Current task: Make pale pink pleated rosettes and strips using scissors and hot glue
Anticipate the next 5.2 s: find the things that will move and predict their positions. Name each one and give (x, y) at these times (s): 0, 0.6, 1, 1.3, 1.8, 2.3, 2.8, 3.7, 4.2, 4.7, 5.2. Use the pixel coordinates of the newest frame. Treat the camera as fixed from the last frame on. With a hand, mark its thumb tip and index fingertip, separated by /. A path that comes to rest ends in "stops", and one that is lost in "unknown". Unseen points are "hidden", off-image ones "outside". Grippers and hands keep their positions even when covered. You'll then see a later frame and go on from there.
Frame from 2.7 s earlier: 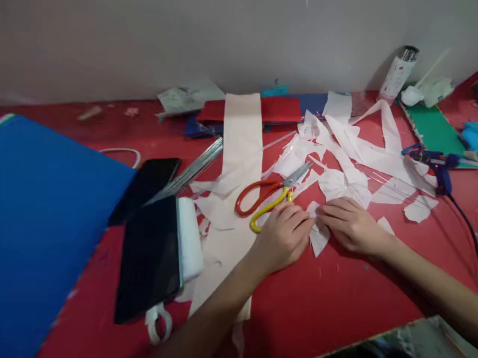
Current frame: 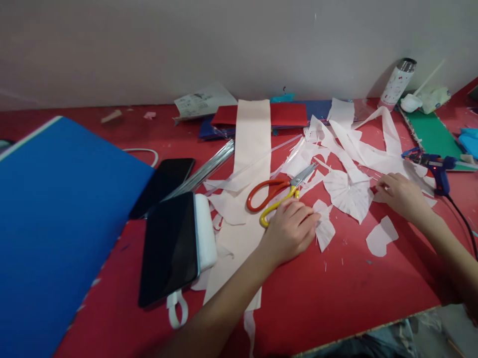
thin white stick: (376, 180) (444, 218) (422, 228) (408, 222) (389, 213) (385, 210) (382, 208) (381, 211) (383, 211) (385, 211) (382, 188)
left hand: (314, 221)/(321, 220) (308, 219)/(320, 209) (307, 218)/(319, 204) (311, 218)/(320, 209) (311, 218)/(313, 219) (310, 218)/(313, 220) (311, 217)/(311, 220) (311, 224)/(317, 226) (305, 221)/(310, 226) (309, 221)/(314, 222) (288, 201)/(293, 194)
right hand: (380, 186)/(379, 190) (382, 186)/(378, 193) (357, 204)/(356, 214) (349, 211)/(347, 219) (335, 213)/(335, 220) (322, 215)/(326, 222) (330, 214)/(331, 224) (330, 221)/(330, 230) (334, 220)/(331, 228) (334, 217)/(334, 226) (348, 198)/(346, 205)

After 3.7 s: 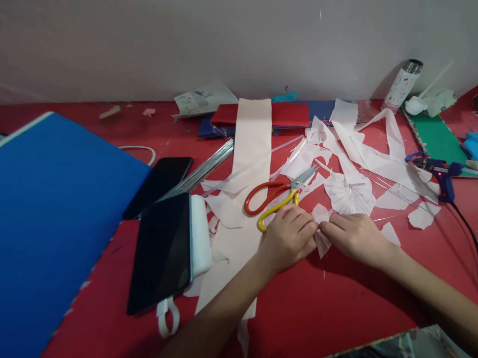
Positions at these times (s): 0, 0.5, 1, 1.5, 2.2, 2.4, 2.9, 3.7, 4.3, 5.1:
red and yellow handled scissors: (285, 190) (285, 190) (285, 190) (285, 190) (286, 196) (287, 196) (302, 208) (304, 210) (306, 206) (312, 190)
thin white stick: (384, 218) (386, 218) (389, 219) (385, 194) (375, 190) (371, 189) (363, 186) (360, 188) (349, 179) (341, 173)
left hand: (311, 230)/(317, 232) (305, 226)/(310, 231) (308, 226)/(314, 227) (287, 205)/(293, 197) (283, 213)/(274, 203) (281, 211)/(275, 201) (296, 216)/(299, 196) (300, 222)/(303, 199) (307, 216)/(305, 203) (313, 207)/(306, 205)
right hand: (331, 227)/(331, 236) (335, 226)/(331, 234) (335, 223)/(335, 232) (350, 203)/(347, 210) (353, 198)/(346, 197) (358, 199)/(347, 196) (358, 198)/(350, 204) (348, 208)/(340, 213) (346, 198)/(339, 206) (341, 190)/(339, 200)

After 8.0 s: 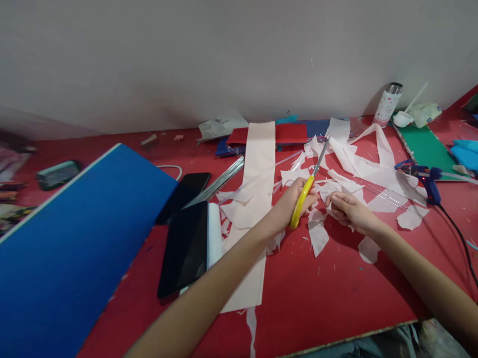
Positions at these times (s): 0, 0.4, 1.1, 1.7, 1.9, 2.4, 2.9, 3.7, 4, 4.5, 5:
red and yellow handled scissors: (310, 183) (316, 181) (304, 168) (311, 192) (312, 192) (310, 194) (311, 196) (310, 197) (312, 196) (313, 194) (303, 184)
thin white stick: (326, 200) (325, 203) (328, 204) (337, 183) (336, 182) (334, 183) (332, 183) (332, 183) (334, 183) (335, 183) (335, 188)
left hand: (316, 199)/(313, 195) (324, 199)/(316, 194) (307, 187)/(303, 178) (305, 208)/(310, 189) (307, 207)/(312, 189) (308, 203)/(308, 194) (308, 206)/(310, 196) (302, 212)/(302, 211) unknown
right hand: (331, 195)/(329, 207) (325, 205)/(324, 219) (328, 203)/(328, 215) (342, 190)/(339, 200) (341, 191)/(338, 201) stops

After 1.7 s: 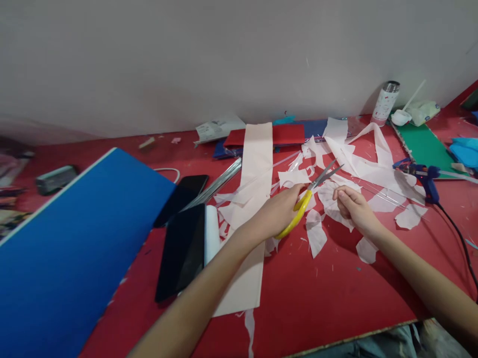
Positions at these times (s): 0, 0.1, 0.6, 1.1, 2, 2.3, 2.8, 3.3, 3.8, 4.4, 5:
red and yellow handled scissors: (308, 193) (309, 193) (307, 194) (308, 197) (308, 197) (309, 196) (311, 194) (301, 185) (286, 189) stops
thin white stick: (334, 183) (333, 182) (331, 183) (329, 184) (329, 183) (331, 183) (332, 183) (332, 188) (330, 192) (328, 198) (319, 207)
left hand: (302, 209)/(308, 189) (304, 208)/(309, 189) (305, 204)/(306, 194) (305, 207)/(307, 196) (299, 213)/(300, 212) unknown
right hand: (339, 190)/(336, 201) (337, 192)/(335, 201) (336, 193)/(334, 203) (335, 194)/(334, 203) (335, 194)/(333, 203) (335, 192)/(335, 202) (336, 190)/(336, 200) (335, 192)/(336, 200) (333, 194)/(332, 204) (332, 197)/(330, 207) (327, 210)/(324, 217)

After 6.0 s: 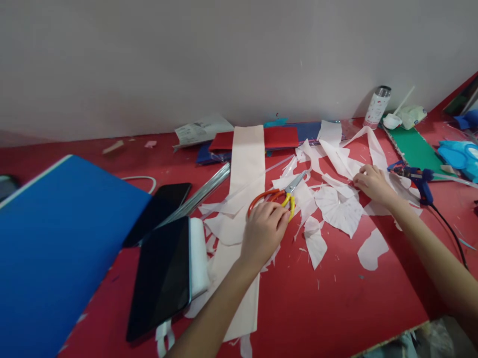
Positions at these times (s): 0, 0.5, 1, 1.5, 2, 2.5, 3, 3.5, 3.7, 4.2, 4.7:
ragged pale pink strip: (339, 185) (339, 185) (339, 185) (339, 186) (339, 182) (346, 161) (356, 141) (332, 158) stops
right hand: (357, 181)/(354, 184) (359, 176)/(359, 181) (362, 180)/(359, 183) (345, 202)/(346, 189) (351, 191)/(352, 184) (364, 165)/(362, 168) (375, 148)/(375, 148) (374, 149)/(368, 149) (368, 153)/(361, 153) (362, 156)/(359, 154) (360, 158)/(362, 156)

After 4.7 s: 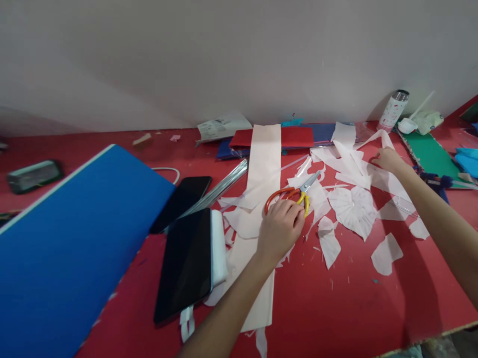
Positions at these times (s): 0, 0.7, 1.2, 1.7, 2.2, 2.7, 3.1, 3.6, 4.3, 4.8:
left hand: (302, 212)/(303, 215) (302, 211)/(303, 215) (301, 212)/(303, 215) (301, 211)/(303, 215) (301, 211)/(303, 215) (301, 211)/(303, 216) (301, 211)/(303, 215) (301, 211)/(303, 214) (315, 226)/(321, 228) (313, 234)/(321, 238)
right hand: (372, 160)/(375, 159) (372, 161)/(375, 159) (371, 161)/(374, 164) (371, 161)/(377, 164) (372, 161)/(378, 165) (374, 161)/(379, 164) (373, 162)/(379, 165) (377, 159)/(381, 162) (340, 219)/(338, 223) (335, 219)/(330, 226)

